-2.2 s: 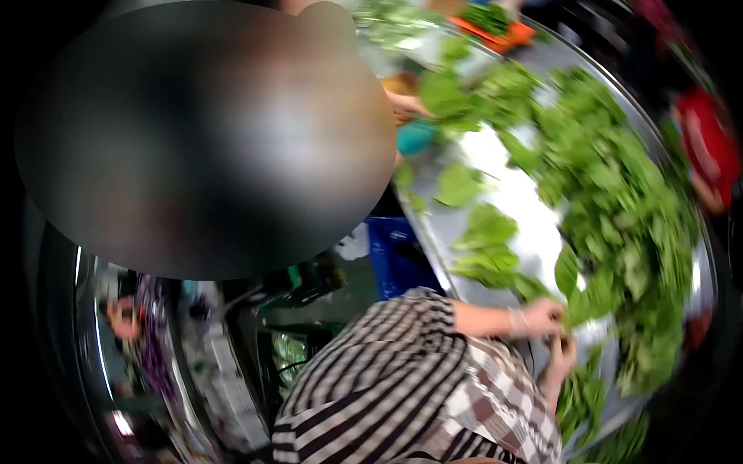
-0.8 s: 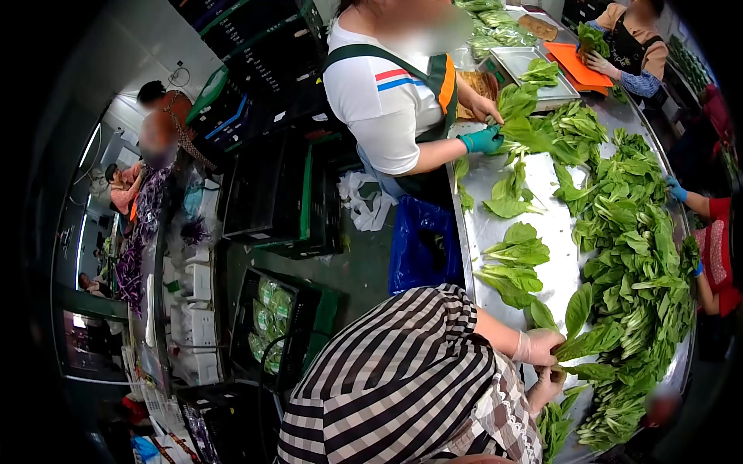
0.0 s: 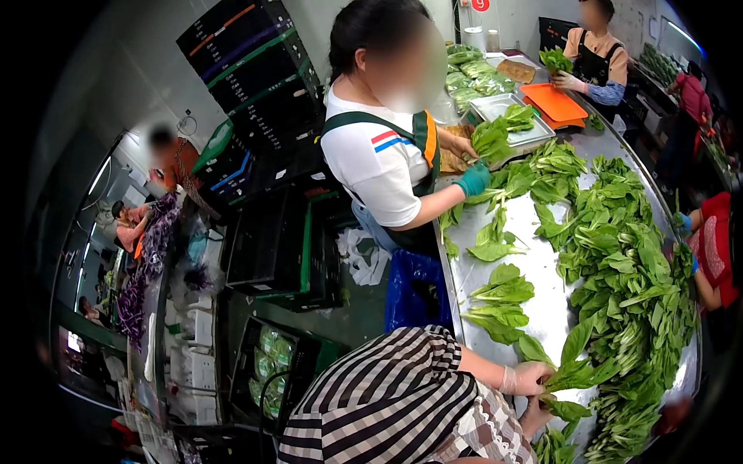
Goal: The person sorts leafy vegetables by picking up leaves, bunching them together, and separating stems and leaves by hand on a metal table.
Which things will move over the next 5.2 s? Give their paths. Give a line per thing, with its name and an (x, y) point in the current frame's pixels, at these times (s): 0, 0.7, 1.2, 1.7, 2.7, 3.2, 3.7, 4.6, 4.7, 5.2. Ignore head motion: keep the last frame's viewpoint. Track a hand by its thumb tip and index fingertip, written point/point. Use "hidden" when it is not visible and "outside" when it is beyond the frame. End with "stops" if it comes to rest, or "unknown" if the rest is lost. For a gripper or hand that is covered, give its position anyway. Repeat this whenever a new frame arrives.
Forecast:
leafy green plant with long leaves: (575, 374) (570, 366) (568, 366) (577, 443) hidden hidden hidden hidden hidden hidden
broad-leaved bok choy plant: hidden hidden hidden hidden (648, 303) (652, 313) (598, 352) (584, 357) stops
left hand: (549, 397)/(549, 382) (547, 380)/(553, 373) (545, 380)/(552, 373) (521, 379)/(524, 374) (522, 371)/(525, 372) (521, 370)/(524, 371) (561, 370)/(563, 369) (547, 374)/(550, 374) (547, 374)/(551, 374) (550, 381)/(554, 374)
right hand: (536, 392)/(544, 388) (542, 387)/(544, 387) (545, 387)/(550, 384) (547, 445)/(553, 443) (613, 325)/(617, 321) (617, 321)/(613, 322) (554, 382)/(550, 378) (545, 386)/(545, 386) stops

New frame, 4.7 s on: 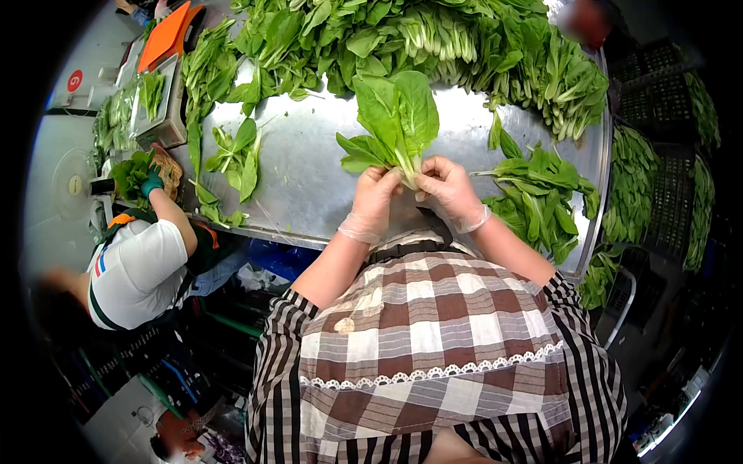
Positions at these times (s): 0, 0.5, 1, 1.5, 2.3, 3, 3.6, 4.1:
broad-leaved bok choy plant: (397, 121) (402, 120) (408, 125) (419, 129) (417, 126) (435, 128) (422, 130) (412, 136)
right hand: (416, 176)/(417, 174) (413, 179)/(417, 176) (413, 173)/(416, 172) (414, 175)/(414, 176) (412, 181)/(414, 172) (416, 180)/(419, 175) (421, 173)/(422, 168) (430, 167)/(424, 165)

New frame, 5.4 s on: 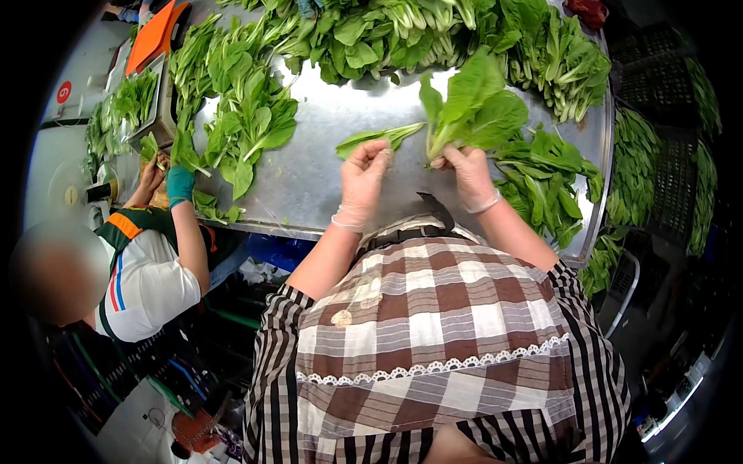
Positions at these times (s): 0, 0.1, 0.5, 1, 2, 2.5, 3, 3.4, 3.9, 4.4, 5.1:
broad-leaved bok choy plant: (470, 110) (475, 111) (519, 131) (624, 275) hidden hidden hidden hidden hidden hidden hidden
bunch of small leafy greens: (378, 138) (378, 138) (388, 144) (402, 145) (417, 127) (422, 127) (401, 130) (394, 142) (366, 135) (355, 124) (377, 117)
left hand: (389, 154)/(388, 145) (379, 155)/(376, 145) (389, 154)/(384, 138) (396, 155)/(404, 137) (416, 164)/(412, 156) (416, 163)/(414, 150) (418, 167)/(418, 147) (429, 174)/(426, 151) (398, 153)/(397, 141) (385, 139)/(386, 129) (401, 146)/(400, 136)
right hand: (445, 144)/(434, 146) (451, 142)/(437, 143) (485, 163)/(476, 160) (608, 248)/(606, 245) (425, 174)/(420, 172) (422, 179)/(418, 172) (427, 174)/(420, 172) (489, 170)/(478, 171) (416, 38)/(428, 30) (445, 54)/(439, 61) (415, 163)/(411, 157)

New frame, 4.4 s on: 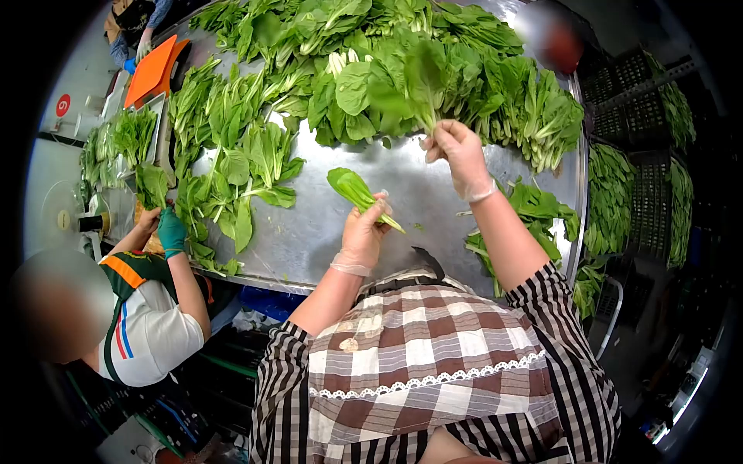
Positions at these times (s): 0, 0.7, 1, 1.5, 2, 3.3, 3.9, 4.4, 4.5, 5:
bunch of small leafy greens: (355, 191) (376, 186) (356, 187) (358, 202) (347, 203) (355, 214) (328, 201) (358, 192) (357, 193) (350, 194)
leafy green plant with ragged leaves: hidden hidden hidden hidden hidden (414, 65) (406, 147) (398, 179) stops
left hand: (382, 204)/(382, 194) (396, 213)/(395, 202) (379, 207)/(375, 197) (375, 226)/(363, 204) (360, 214)/(367, 214) (352, 242)/(332, 213) (350, 217)/(351, 209) (395, 218)/(390, 206) (396, 220)/(392, 208) (391, 216)/(388, 204)
right hand: (435, 127)/(430, 132) (409, 226)/(404, 221) (423, 207)/(419, 214) (397, 156)/(406, 150) (417, 132)/(418, 131) (418, 99)/(430, 98) (413, 192)/(410, 187) (399, 225)/(404, 216) (398, 226)/(404, 219) (403, 219)/(398, 212)

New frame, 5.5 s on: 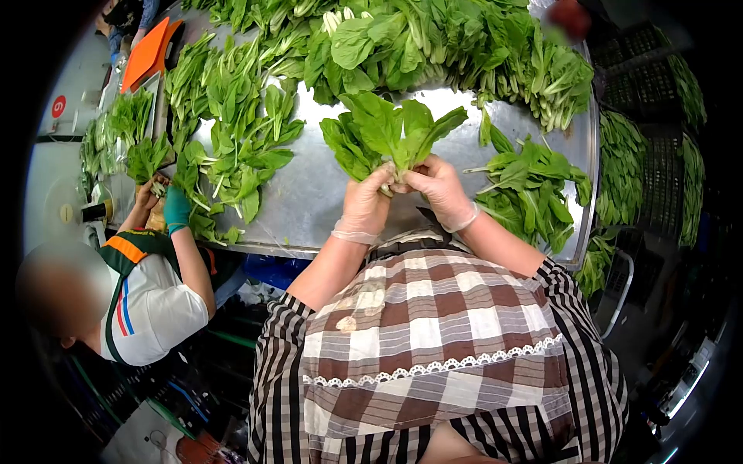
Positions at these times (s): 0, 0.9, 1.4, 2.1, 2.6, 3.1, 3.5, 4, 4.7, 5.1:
bunch of small leafy greens: (351, 146) (394, 156) (380, 164) (512, 142) (349, 130) (356, 143) (370, 145) (353, 135) (356, 148) (347, 155)
slender leafy green plant: hidden hidden (411, 11) (413, 17) (403, 97) (412, 126) (404, 124) hidden hidden hidden
left hand: (389, 165)/(387, 151) (408, 177)/(410, 176) (391, 186)/(398, 188) (443, 105)/(453, 92) (394, 151)/(385, 140) (399, 167)/(390, 152) (406, 170)/(402, 157) (383, 163)/(382, 147) (378, 175)/(385, 164) (368, 180)/(376, 167)
right hand: (403, 172)/(400, 162) (569, 187)/(570, 179) (419, 45)/(431, 46) (449, 53)/(443, 55) (423, 161)/(421, 158) (410, 176)/(408, 176) (409, 180)/(411, 178) (420, 176)/(418, 187) (419, 33)/(404, 16) (433, 30)/(400, 13)

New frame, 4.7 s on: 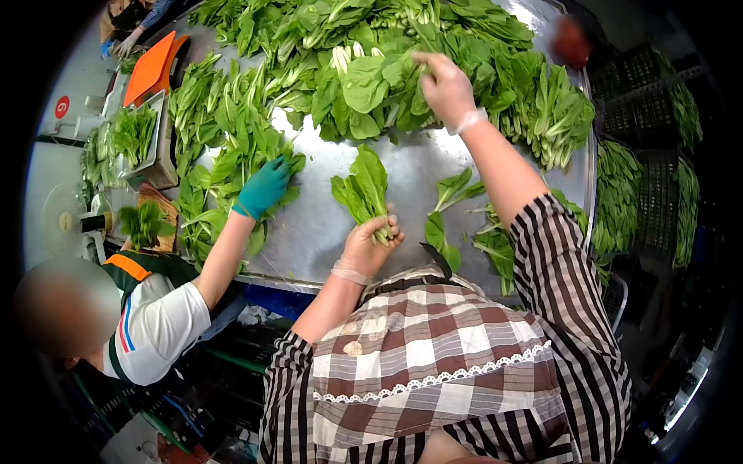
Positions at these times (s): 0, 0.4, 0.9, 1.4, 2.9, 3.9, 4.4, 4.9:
bunch of small leafy greens: (363, 191) (354, 197) (332, 189) (340, 198) (355, 198) (342, 203) (350, 196) (344, 198)
large bok choy plant: (371, 81) (381, 82) (417, 59) (412, 173) (395, 158) (365, 173) (431, 176) (384, 164)
left hand: (385, 219)/(390, 207) (375, 223)/(382, 209) (355, 210)/(358, 197) (364, 212)/(367, 206) (406, 211)/(399, 201) (393, 213)/(387, 195) (404, 219)/(399, 204) (394, 215)/(388, 196)
right hand: (428, 76)/(415, 58) (441, 71)/(409, 52) (414, 121)/(422, 83) (428, 202)/(439, 192) (420, 218)/(425, 213) (410, 229)/(418, 226) (417, 223)/(418, 219) (410, 230)/(412, 209)

